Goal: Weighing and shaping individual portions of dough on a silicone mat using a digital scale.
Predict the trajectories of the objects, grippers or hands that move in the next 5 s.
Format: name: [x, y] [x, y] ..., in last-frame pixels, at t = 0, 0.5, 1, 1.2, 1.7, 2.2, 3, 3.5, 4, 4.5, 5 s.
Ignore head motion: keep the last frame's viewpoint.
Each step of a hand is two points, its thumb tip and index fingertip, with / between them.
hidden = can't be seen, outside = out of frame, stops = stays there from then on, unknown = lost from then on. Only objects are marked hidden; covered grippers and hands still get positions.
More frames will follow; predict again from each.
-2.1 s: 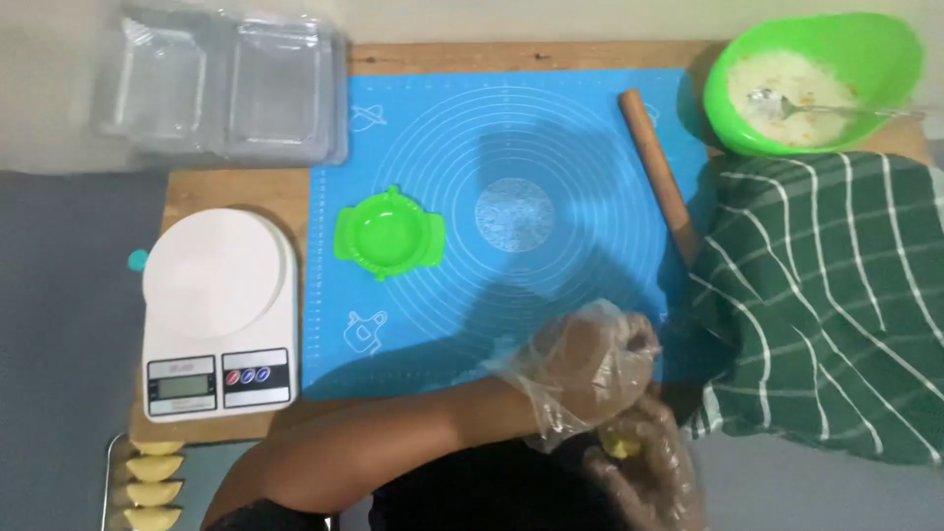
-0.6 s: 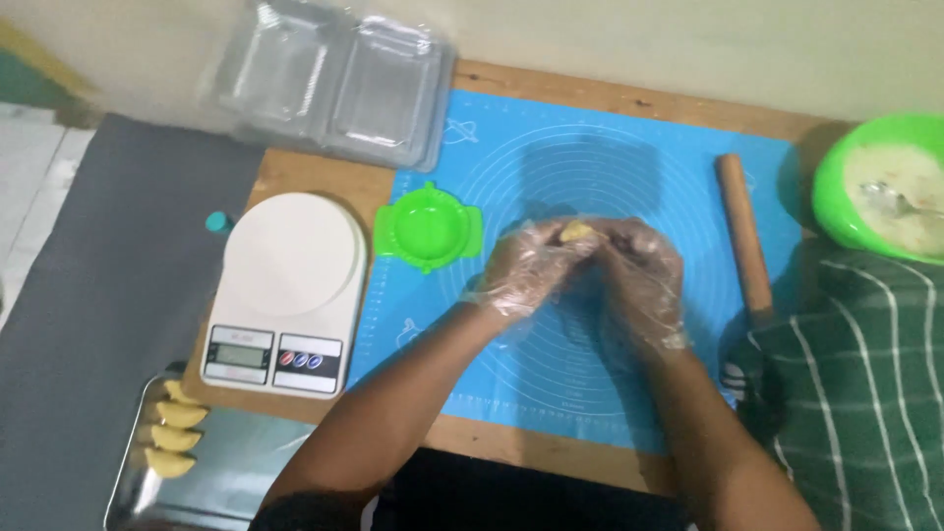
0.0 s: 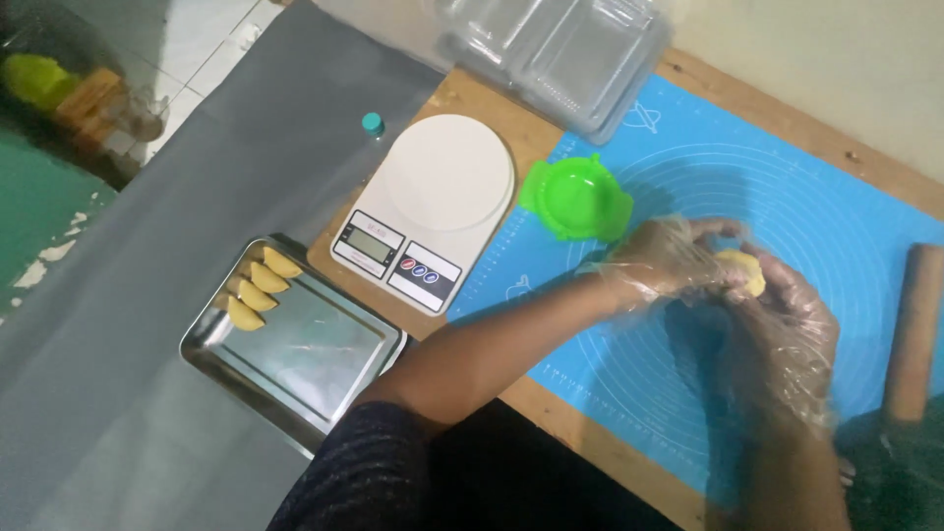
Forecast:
yellow dough portion: [742, 271] [785, 272] [765, 276] [758, 283] [702, 289] [656, 312] [457, 193] [446, 194] [446, 194] [446, 194] [458, 192]
left hand: [746, 275]/[744, 238] [534, 298]/[531, 257] [407, 297]/[402, 253] [422, 293]/[413, 256] [467, 340]/[470, 300] [677, 334]/[662, 301] [459, 196]/[449, 155] [409, 125]/[398, 102] [303, 64]/[283, 37] [402, 121]/[392, 107] [449, 172]/[448, 152]
right hand: [730, 287]/[749, 254] [785, 280]/[816, 249] [770, 276]/[779, 260] [759, 286]/[765, 282] [701, 298]/[738, 268] [736, 366]/[757, 331] [726, 292]/[727, 284] [723, 293]/[728, 288] stops

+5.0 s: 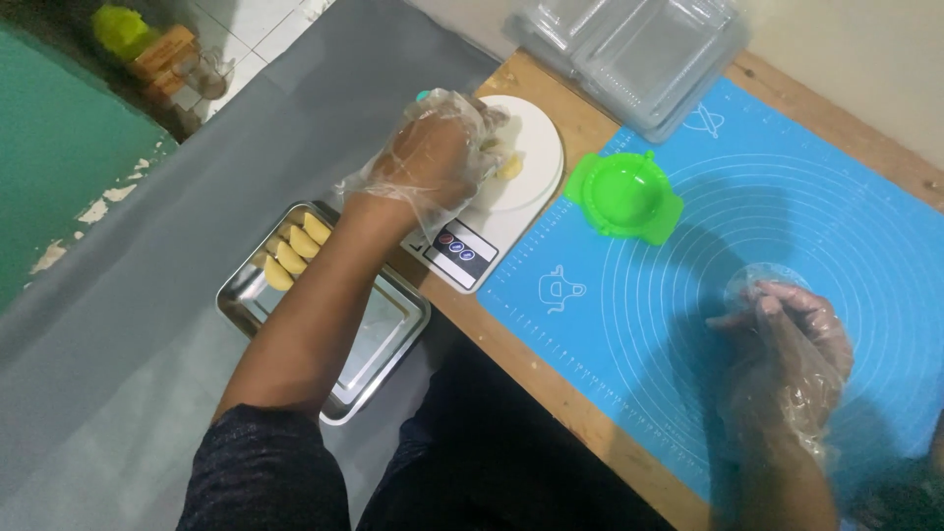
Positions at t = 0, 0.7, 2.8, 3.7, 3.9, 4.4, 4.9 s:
yellow dough portion: [504, 164] [585, 231] [513, 154] [507, 143] stops
left hand: [499, 143]/[499, 125] [587, 235]/[581, 175] [520, 170]/[529, 150] [432, 54]/[429, 34] [416, 53]/[411, 17] [433, 64]/[434, 36] [716, 351]/[733, 303]
right hand: [762, 296]/[766, 290] [649, 320]/[690, 286] [740, 294]/[747, 302] [771, 307]/[788, 318] [782, 295]/[785, 296] [779, 293]/[792, 279] [894, 354]/[897, 350]

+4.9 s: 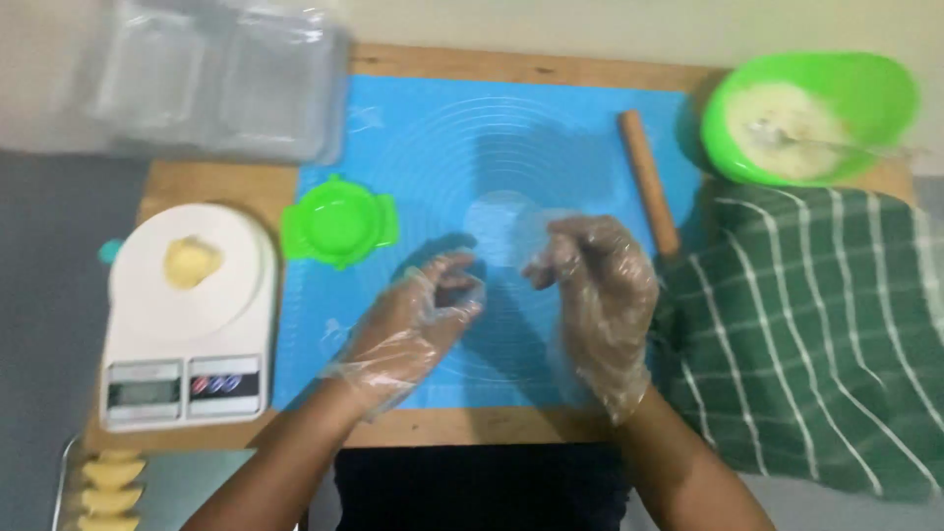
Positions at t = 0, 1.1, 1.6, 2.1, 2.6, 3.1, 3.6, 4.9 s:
yellow dough portion: [190, 263] [190, 263] [190, 263] [190, 263] [188, 257] [209, 264] [291, 192] hidden
green checked cloth: [808, 332] [879, 323] [769, 319] [699, 316] [765, 329] stops
left hand: [479, 309]/[474, 260] [744, 282]/[738, 280] [715, 274]/[713, 278] [642, 267]/[619, 287] [217, 265]/[173, 222] [205, 271]/[196, 247] [309, 208]/[293, 156] [509, 195]/[510, 190]
right hand: [551, 243]/[553, 238] [689, 369]/[685, 382] unknown

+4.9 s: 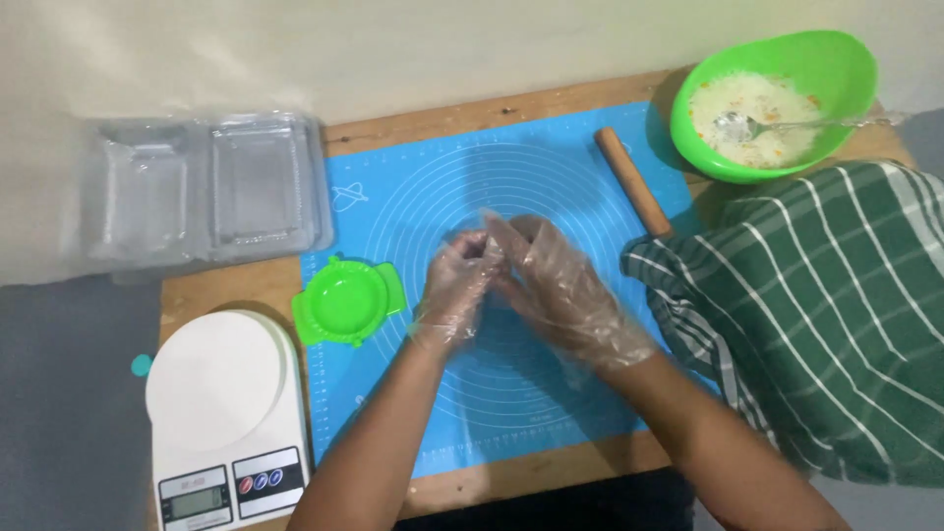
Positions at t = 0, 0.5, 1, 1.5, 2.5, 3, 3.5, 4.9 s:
yellow dough portion: hidden [517, 238] [503, 245] [491, 252] [509, 248] [512, 253] stops
left hand: [499, 239]/[500, 231] [468, 251]/[496, 240] [491, 241]/[504, 203] [502, 254]/[487, 235] [494, 243]/[493, 244] [499, 240]/[498, 254] [514, 249]/[507, 246] [506, 240]/[497, 239]
right hand: [498, 272]/[493, 218] [488, 256]/[496, 249] unknown

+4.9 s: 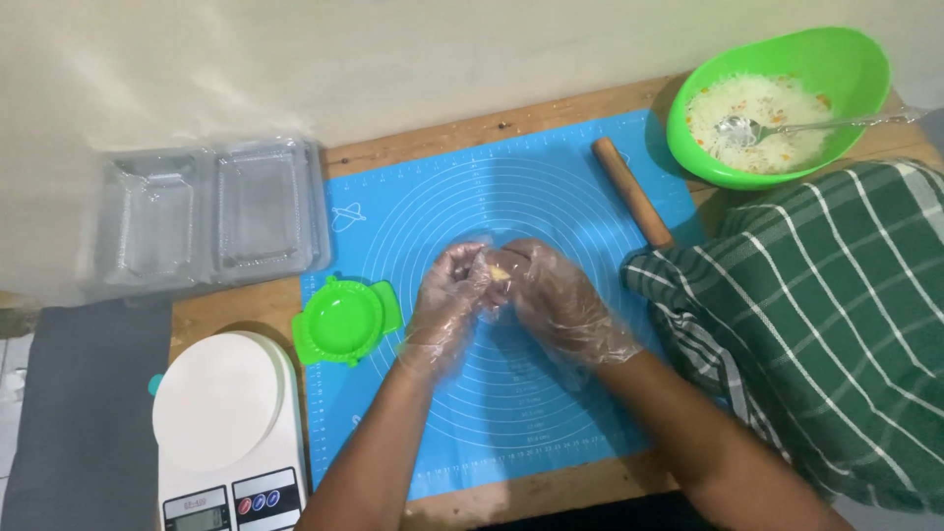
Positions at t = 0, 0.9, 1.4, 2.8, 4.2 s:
right hand: [497, 287]/[490, 253] [503, 276]/[500, 259] [496, 277]/[500, 269] [482, 307]/[485, 264] [485, 286]/[487, 257]

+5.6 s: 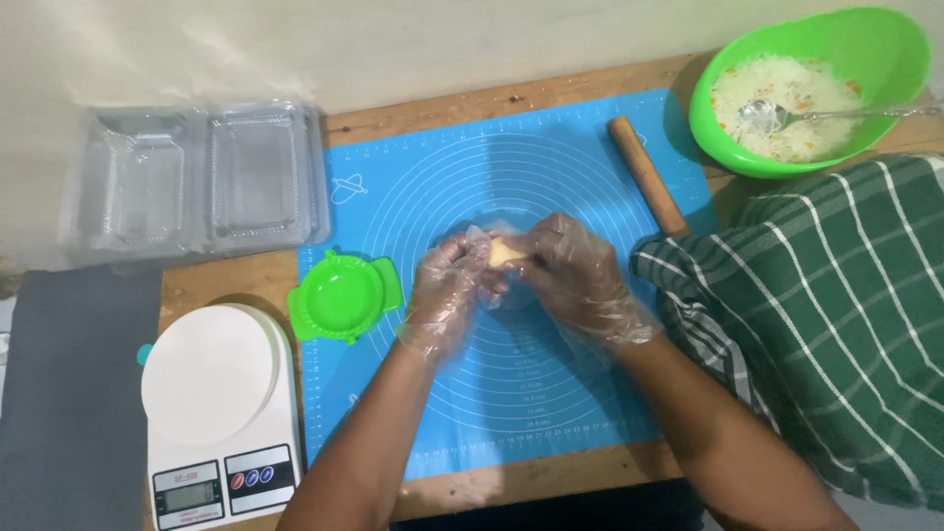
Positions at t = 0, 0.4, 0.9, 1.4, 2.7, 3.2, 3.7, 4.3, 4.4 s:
left hand: [491, 241]/[499, 236] [491, 241]/[485, 230] [488, 235]/[487, 230] [495, 248]/[490, 229] [504, 246]/[489, 231] [494, 238]/[487, 247] [493, 239]/[486, 226] [494, 243]/[483, 248] [498, 243]/[490, 253]
right hand: [506, 260]/[511, 241] [496, 273]/[502, 227] [502, 266]/[500, 236] [497, 268]/[499, 230] [502, 269]/[500, 242] [500, 276]/[500, 247] [489, 278]/[492, 230] [498, 276]/[495, 250] [500, 269]/[502, 254]

